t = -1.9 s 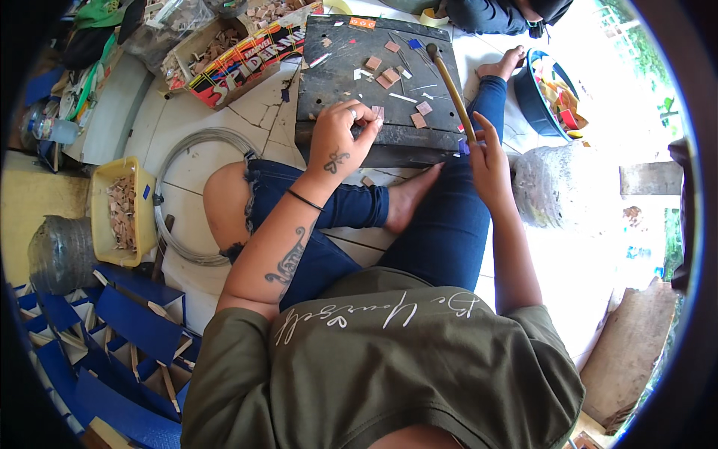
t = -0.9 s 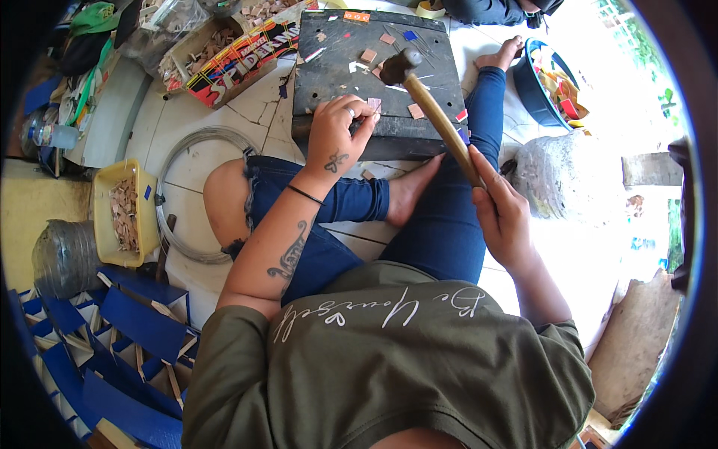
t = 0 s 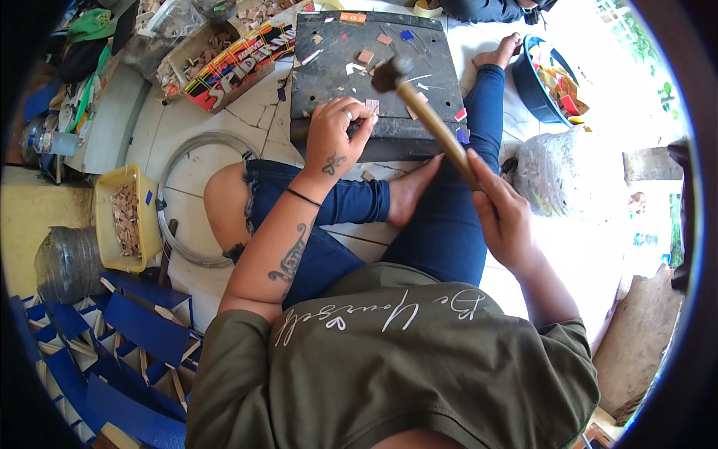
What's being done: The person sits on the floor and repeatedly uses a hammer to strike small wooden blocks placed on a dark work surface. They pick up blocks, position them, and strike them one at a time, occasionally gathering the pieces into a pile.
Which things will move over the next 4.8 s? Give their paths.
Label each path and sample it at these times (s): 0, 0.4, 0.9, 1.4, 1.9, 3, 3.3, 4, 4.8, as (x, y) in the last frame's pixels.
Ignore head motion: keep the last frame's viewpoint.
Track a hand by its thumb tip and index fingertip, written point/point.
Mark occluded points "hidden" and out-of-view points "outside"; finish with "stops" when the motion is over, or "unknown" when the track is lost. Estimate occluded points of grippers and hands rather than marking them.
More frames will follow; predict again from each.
wooden-handled hammer: (438, 129) (433, 139) (433, 140) (451, 89) hidden (454, 98) stops
small wooden block with pin: (366, 112) (368, 113) (368, 112) (174, 156) hidden hidden hidden hidden hidden
thin metal pin: hidden hidden hidden hidden hidden (393, 103) (382, 115) (376, 108) (374, 103)
left hand: (373, 120)/(368, 122) (373, 119)/(369, 119) (373, 117)/(368, 119) (176, 153)/(174, 152) (112, 181)/(96, 181) (370, 122)/(367, 115) (370, 122)/(364, 117) (373, 122)/(365, 118) (374, 115)/(370, 112)
right hand: (478, 192)/(474, 147) (474, 193)/(464, 151) (473, 191)/(464, 151) (461, 128)/(467, 105) (403, 75)/(405, 76) (393, 102)/(388, 87) (385, 105)/(387, 101) (378, 105)/(382, 99) (376, 110)/(381, 102)

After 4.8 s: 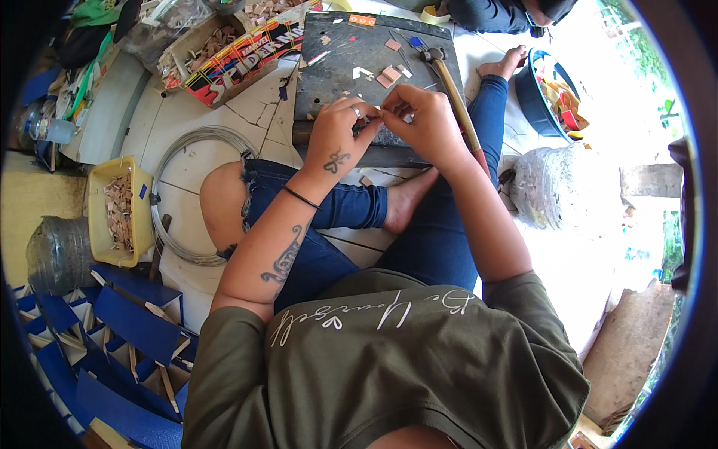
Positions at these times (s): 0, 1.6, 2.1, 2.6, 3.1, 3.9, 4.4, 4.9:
wooden-handled hammer: (459, 110) (435, 139) (460, 121) (445, 141) (417, 154) (429, 155) (455, 138) (449, 144)
small wooden block: (375, 116) (373, 114) (371, 112) (347, 123) (351, 132) (352, 130) (374, 119) (375, 117)
thin metal pin: (379, 110) hidden hidden hidden (372, 129) (371, 129) hidden hidden
left hand: (379, 122)/(375, 119) (379, 114)/(372, 120) (373, 113)/(366, 115) (359, 130)/(354, 116) (359, 134)/(351, 131) (356, 133)/(348, 128) (373, 125)/(380, 114) (380, 122)/(380, 116)
right hand: (381, 116)/(386, 109) (468, 193)/(461, 147) (479, 184)/(479, 143) (461, 193)/(460, 158) (443, 204)/(434, 170) (450, 202)/(445, 167) (470, 192)/(472, 157) (468, 199)/(466, 163)

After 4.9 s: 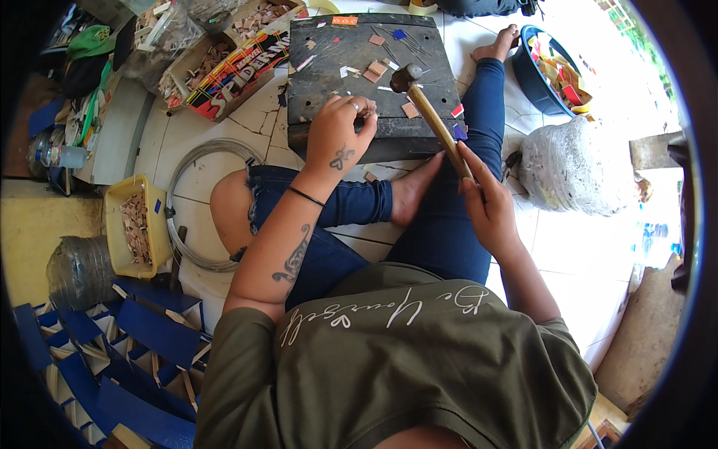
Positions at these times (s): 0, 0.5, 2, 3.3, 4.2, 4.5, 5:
wooden-handled hammer: (440, 129) (427, 124) (454, 107) stops
small wooden block: (367, 112) (373, 110) (239, 127) hidden hidden hidden hidden
thin metal pin: hidden hidden hidden hidden (373, 101) (358, 111) (355, 111)
left hand: (372, 116)/(372, 111) (378, 111)/(374, 110) (244, 136)/(240, 126) (383, 73)/(372, 63) (358, 128)/(350, 124) stops
right hand: (467, 183)/(461, 146) (465, 183)/(454, 138) (465, 144)/(467, 112) (378, 52)/(397, 40) (370, 98)/(372, 92) (362, 110)/(365, 102) (359, 111)/(362, 104)

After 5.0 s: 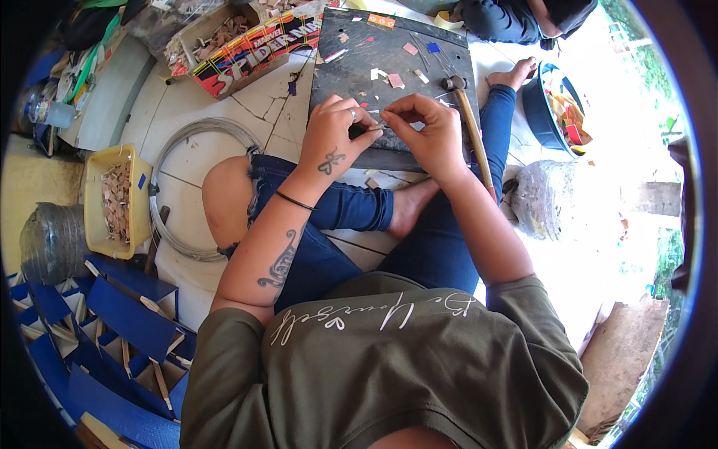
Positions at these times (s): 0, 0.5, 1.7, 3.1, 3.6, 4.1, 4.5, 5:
wooden-handled hammer: (473, 132) (473, 132) (455, 148) (450, 146) (470, 133) (457, 150) (430, 177) (442, 168)
small wooden block: (376, 127) (376, 125) (372, 121) (373, 119) (366, 126) (359, 133) stops
thin metal pin: (380, 118) (377, 115) hidden hidden hidden (385, 131) (379, 134) (386, 132)
left hand: (379, 135)/(370, 130) (379, 135)/(369, 130) (378, 121)/(371, 122) (378, 122)/(372, 124) (368, 116)/(364, 116) (365, 138)/(361, 133) stops
right hand: (384, 118)/(389, 112) (384, 118)/(387, 113) (484, 213)/(476, 180) (475, 220)/(471, 184) (487, 210)/(485, 173) (471, 215)/(470, 183) (450, 230)/(449, 194) (456, 226)/(455, 190)

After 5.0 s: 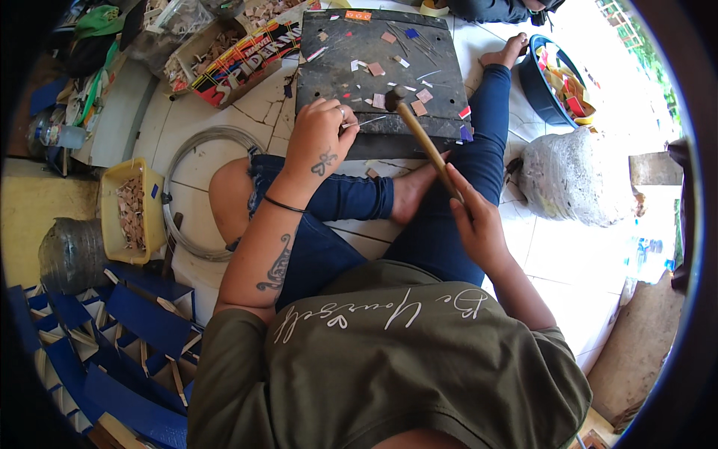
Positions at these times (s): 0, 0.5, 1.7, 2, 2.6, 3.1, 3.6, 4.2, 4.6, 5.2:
wooden-handled hammer: (427, 146) (418, 154) (451, 125) (440, 132) (446, 125) (439, 130) (469, 103) (457, 110) stops
small wooden block: (349, 125) (350, 125) (374, 108) (375, 108) (376, 109) (375, 110) (274, 105) hidden hidden hidden
large clear plastic jug: (570, 176) (570, 176) (570, 176) (570, 176) (570, 176) (570, 176) (570, 176) (570, 176) (570, 176) (569, 226)
left hand: (355, 128)/(350, 128) (355, 130)/(351, 129) (379, 111)/(374, 111) (381, 111)/(375, 111) (381, 112)/(375, 112) (381, 113)/(374, 115) (264, 111)/(266, 107) (120, 220)/(124, 222) (185, 124)/(157, 106) (506, 253)/(534, 254)
right hand: (452, 205)/(447, 168) (448, 209)/(443, 171) (474, 198)/(475, 158) (472, 204)/(468, 162) (474, 205)/(469, 164) (469, 204)/(464, 163) (481, 150)/(485, 118) (452, 71)/(458, 52) (599, 136)/(627, 146) (508, 255)/(516, 246)

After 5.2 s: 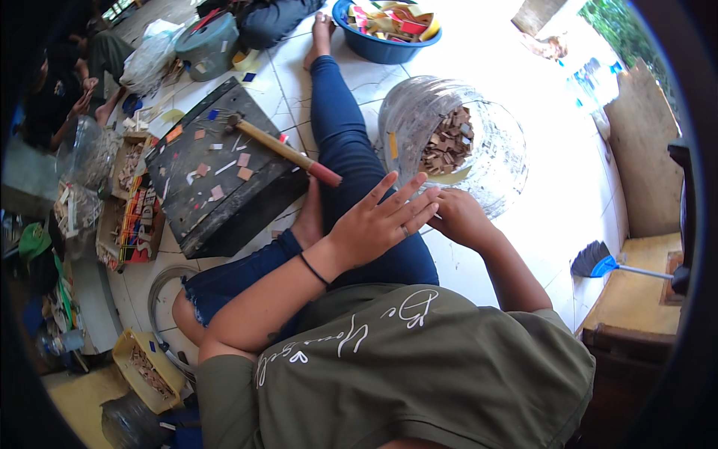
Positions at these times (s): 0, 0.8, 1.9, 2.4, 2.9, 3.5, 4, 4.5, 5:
large clear plastic jug: (452, 146) (447, 157) (450, 115) (419, 93) stops
handful of wooden blocks: (449, 135) (454, 135) (508, 111) (251, 114) (199, 168) (191, 167) stops
small wooden block: hidden hidden hidden hidden hidden hidden (201, 195) (218, 209) (224, 204)
left hand: (405, 222)/(431, 202) (414, 214)/(423, 200) (440, 137)/(456, 118) (368, 216)/(378, 182) (228, 282)/(213, 267) (204, 197)/(196, 195) (205, 194)/(197, 195) (223, 212)/(214, 210) (229, 208)/(221, 206)
right hand: (420, 217)/(421, 203) (428, 154)/(429, 112) (505, 93)/(491, 68) (249, 116)/(237, 102) (201, 172)/(180, 159) (223, 130)/(228, 117) (225, 129)/(231, 112) (223, 121)/(230, 111) (226, 173)/(219, 168)

